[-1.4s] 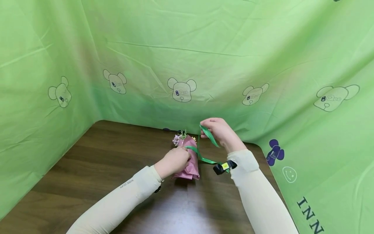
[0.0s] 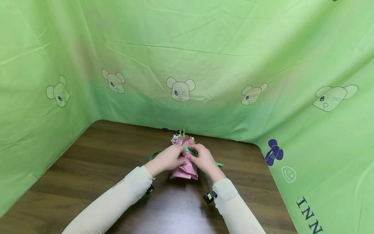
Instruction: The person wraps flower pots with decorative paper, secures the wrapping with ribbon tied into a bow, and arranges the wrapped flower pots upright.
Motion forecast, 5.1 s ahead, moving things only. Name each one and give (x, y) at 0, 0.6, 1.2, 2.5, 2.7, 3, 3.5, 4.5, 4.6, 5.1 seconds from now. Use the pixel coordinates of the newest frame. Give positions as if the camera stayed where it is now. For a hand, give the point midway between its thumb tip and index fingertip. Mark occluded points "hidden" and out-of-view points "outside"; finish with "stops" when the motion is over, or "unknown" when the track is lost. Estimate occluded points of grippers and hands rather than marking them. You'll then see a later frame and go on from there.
pink-wrapped flower pot: (185, 159) (184, 163) (182, 172) stops
green ribbon: (190, 151) (190, 155) (185, 164) (185, 167) (185, 167) (185, 166) stops
left hand: (190, 159) (188, 160) (184, 166) (181, 168) (181, 168) (180, 166) (180, 161) (186, 158) stops
right hand: (192, 152) (191, 158) (187, 167) (195, 165) (197, 165) (197, 165) (195, 166) (190, 172) (189, 172) (190, 167)

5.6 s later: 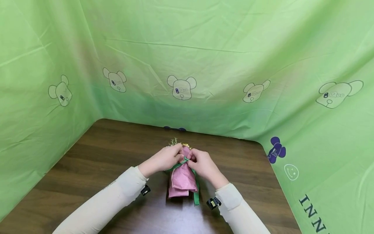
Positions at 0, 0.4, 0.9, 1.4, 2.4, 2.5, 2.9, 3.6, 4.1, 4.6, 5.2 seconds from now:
left hand: (186, 157) (185, 157) (185, 157) (183, 158) (177, 159) (176, 159) (170, 160) (166, 161) (172, 160) (174, 154) (175, 146)
right hand: (192, 162) (192, 163) (194, 161) (197, 162) (209, 162) (211, 162) (215, 164) (216, 172) (205, 166) (199, 168) (204, 171)

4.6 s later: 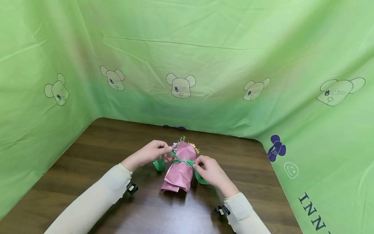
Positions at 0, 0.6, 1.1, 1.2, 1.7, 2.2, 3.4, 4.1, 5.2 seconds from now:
left hand: (174, 153) (174, 145) (177, 142) (178, 143) (180, 143) (184, 147) (189, 154) (186, 155) (186, 152)
right hand: (199, 168) (204, 171) (204, 156) (204, 154) (198, 150) (198, 149) (192, 153) (190, 152) (187, 154)

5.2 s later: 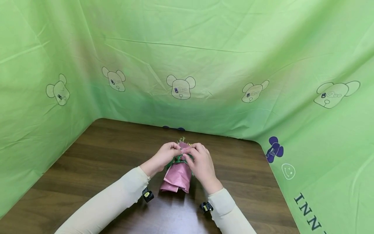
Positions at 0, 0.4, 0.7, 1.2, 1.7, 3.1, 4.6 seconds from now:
left hand: (186, 152) (185, 151) (184, 153) (178, 153) (175, 155) (172, 156) (170, 157)
right hand: (187, 155) (192, 153) (193, 155) (200, 157) (205, 161) (209, 165) (208, 168)

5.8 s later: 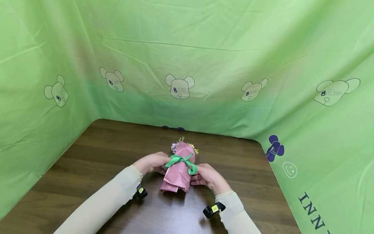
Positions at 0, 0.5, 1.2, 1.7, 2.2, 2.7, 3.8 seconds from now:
pink-wrapped flower pot: (181, 166) (181, 165) (185, 157) (185, 160) (184, 161) (187, 163) hidden
left hand: (178, 164) (179, 162) (182, 157) (182, 160) (182, 161) (181, 165) unknown
right hand: (192, 170) (192, 167) (195, 159) (194, 162) (193, 163) (194, 168) unknown

